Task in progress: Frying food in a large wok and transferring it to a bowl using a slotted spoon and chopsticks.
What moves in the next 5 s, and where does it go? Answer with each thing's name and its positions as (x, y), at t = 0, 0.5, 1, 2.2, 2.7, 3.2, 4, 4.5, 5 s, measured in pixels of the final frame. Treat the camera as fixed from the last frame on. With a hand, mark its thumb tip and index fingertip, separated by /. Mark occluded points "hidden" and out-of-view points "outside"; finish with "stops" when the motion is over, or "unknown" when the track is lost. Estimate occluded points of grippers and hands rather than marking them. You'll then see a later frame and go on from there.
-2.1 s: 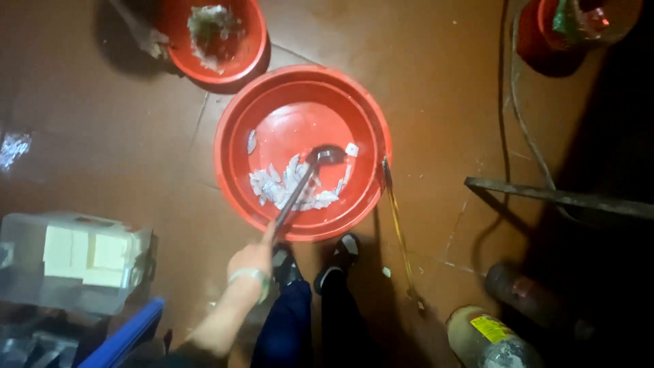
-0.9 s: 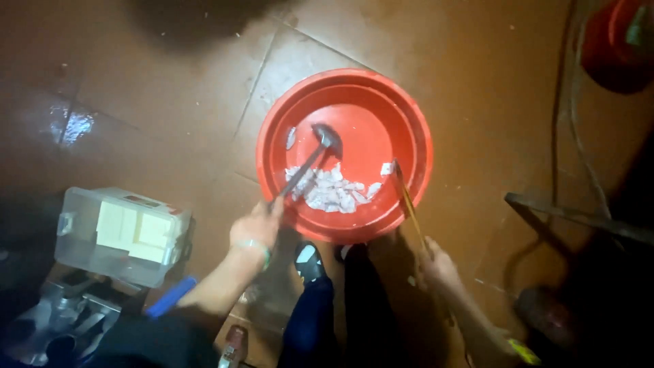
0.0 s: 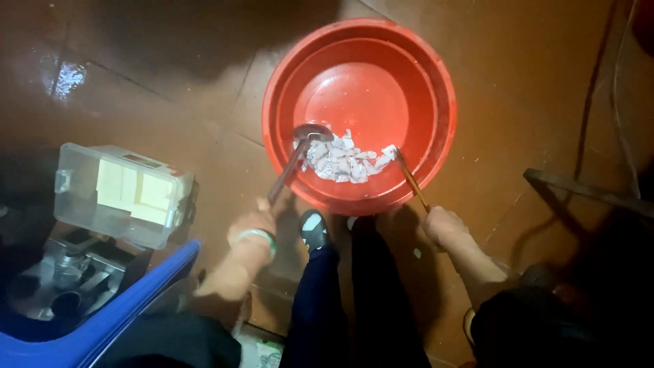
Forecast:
long metal slotted spoon: (289, 171) (346, 221) (352, 210) (307, 272) outside hidden hidden hidden hidden
pair of long wooden chopsticks: (416, 189) (410, 219) (415, 232) (531, 322) outside outside hidden hidden hidden
large heap of raw pale meat pieces: (340, 160) (370, 170) (381, 153) (386, 197) outside hidden hidden hidden hidden
left hand: (261, 214)/(259, 207) (330, 263)/(320, 261) (361, 267)/(353, 261) outside outside outside unknown
right hand: (427, 216)/(431, 219) (414, 237)/(415, 234) (406, 245)/(408, 240) outside outside outside unknown

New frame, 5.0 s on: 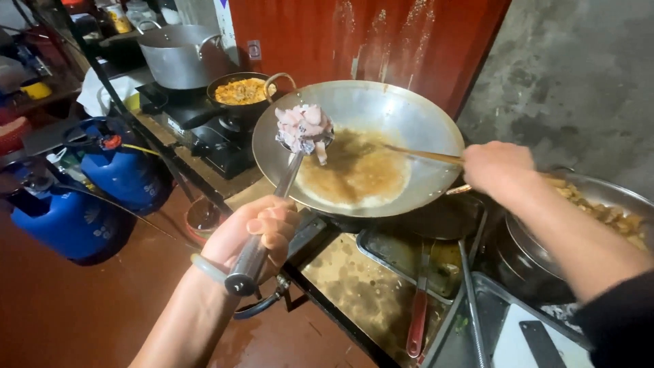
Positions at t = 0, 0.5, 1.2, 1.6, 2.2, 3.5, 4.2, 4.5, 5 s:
long metal slotted spoon: (289, 176) (317, 196) (313, 217) (316, 204) (314, 208) (317, 200) (290, 210) (293, 214) (327, 217)
pair of long wooden chopsticks: (434, 156) (454, 185) (425, 177) (401, 179) (407, 162) (403, 152) (409, 165) (413, 179) (449, 177)
large heap of raw pale meat pieces: (304, 127) (341, 141) (333, 167) (331, 152) (331, 162) (339, 156) (325, 154) (324, 155) (367, 152)
left hand: (290, 204)/(269, 212) (315, 221)/(293, 232) (318, 241)/(298, 249) (321, 231)/(304, 238) (322, 231)/(304, 240) (318, 219)/(301, 225) (283, 235)/(277, 241) (298, 251)/(277, 262) (323, 261)/(296, 274)
right hand: (477, 169)/(468, 178) (503, 191)/(493, 185) (486, 202)/(474, 193) (450, 198)/(441, 187) (459, 188)/(447, 179) (451, 179)/(440, 171) (466, 192)/(453, 180) (474, 203)/(459, 190) (520, 212)/(506, 197)

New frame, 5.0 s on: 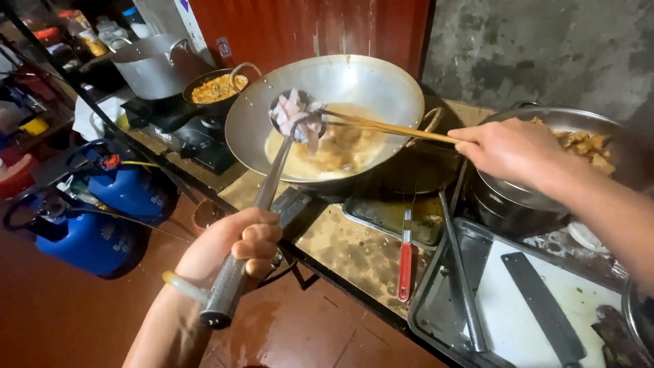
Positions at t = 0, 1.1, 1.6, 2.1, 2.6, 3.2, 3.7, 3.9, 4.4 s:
long metal slotted spoon: (273, 180) (222, 168) (236, 144) (241, 132) (264, 114) (296, 113) (306, 129) (310, 146) (312, 165)
pair of long wooden chopsticks: (399, 130) (330, 127) (339, 106) (325, 97) (338, 98) (415, 88) (426, 101) (456, 111) (480, 109)
large heap of raw pale meat pieces: (297, 116) (240, 108) (255, 99) (251, 96) (276, 80) (325, 87) (329, 89) (345, 109) (342, 117)
left hand: (278, 218)/(251, 231) (235, 198)/(224, 203) (248, 172)/(240, 172) (256, 157)/(245, 156) (276, 136)/(266, 133) (302, 132)/(296, 131) (314, 157)/(310, 161) (313, 176)/(299, 178) (317, 207)/(306, 210)
right hand: (463, 149)/(453, 140) (373, 137)/(366, 130) (373, 118)/(366, 118) (359, 111)/(357, 115) (375, 105)/(370, 108) (427, 96)/(426, 105) (449, 113)/(443, 114) (466, 118)/(462, 114) (482, 120)/(472, 110)

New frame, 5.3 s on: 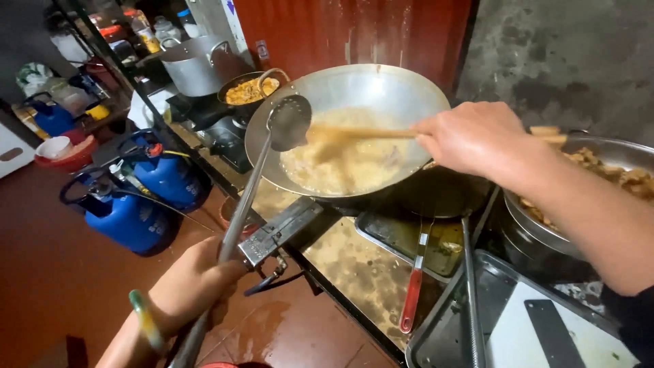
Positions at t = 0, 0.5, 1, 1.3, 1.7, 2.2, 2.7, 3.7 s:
long metal slotted spoon: (246, 199) (260, 184) (238, 196) (222, 201) (239, 211) (120, 324) outside outside
pair of long wooden chopsticks: (414, 134) (479, 118) (475, 143) (463, 147) (362, 140) (328, 164) outside outside
left hand: (239, 269)/(232, 274) (254, 271)/(249, 278) (230, 285)/(223, 287) (213, 293)/(205, 295) (233, 281)/(233, 279) outside outside outside
right hand: (427, 139)/(420, 137) (497, 112)/(496, 122) (481, 147)/(482, 146) (476, 156)/(477, 159) (406, 157)/(400, 150) (387, 187)/(379, 176) outside outside

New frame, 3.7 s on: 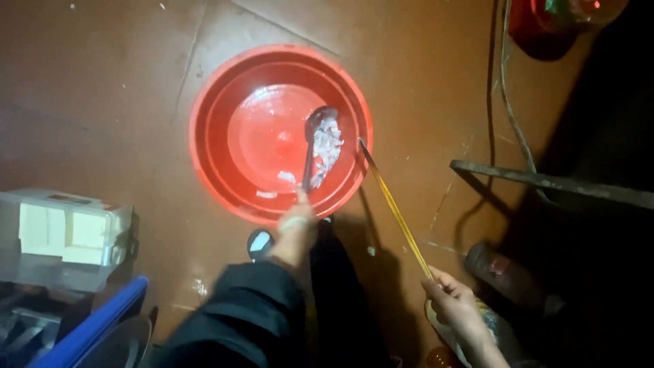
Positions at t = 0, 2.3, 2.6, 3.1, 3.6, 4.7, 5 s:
small heap of raw pale meat pieces: (326, 143) hidden hidden hidden hidden hidden outside

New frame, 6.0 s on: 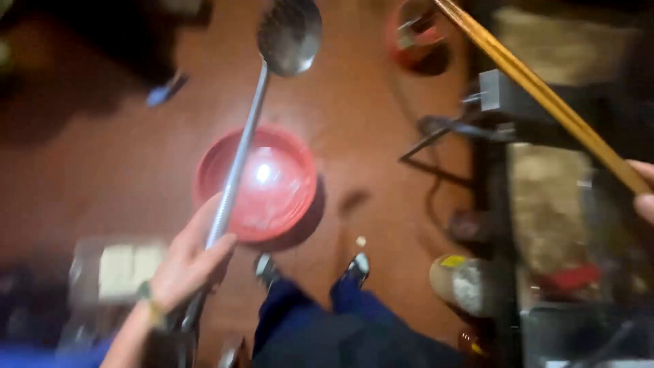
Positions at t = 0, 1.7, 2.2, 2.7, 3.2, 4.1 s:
long metal slotted spoon: (240, 153) (248, 231) (269, 209) (252, 187) (261, 213) (258, 203)
pair of long wooden chopsticks: (547, 97) (324, 216) (327, 220) (332, 223) (327, 222) (324, 199)
few scraps of raw pale meat: hidden (276, 176) (276, 178) (269, 166) (271, 190) (273, 167)
left hand: (233, 238)/(228, 194) (269, 265)/(263, 260) (272, 230)/(275, 228) (261, 208)/(259, 211) (255, 244)/(259, 227) (251, 230)/(248, 231)
right hand: (598, 210)/(585, 180) (345, 239)/(348, 234) (349, 244)/(351, 240) (352, 249)/(352, 244) (346, 246)/(347, 243) (337, 223)/(340, 219)

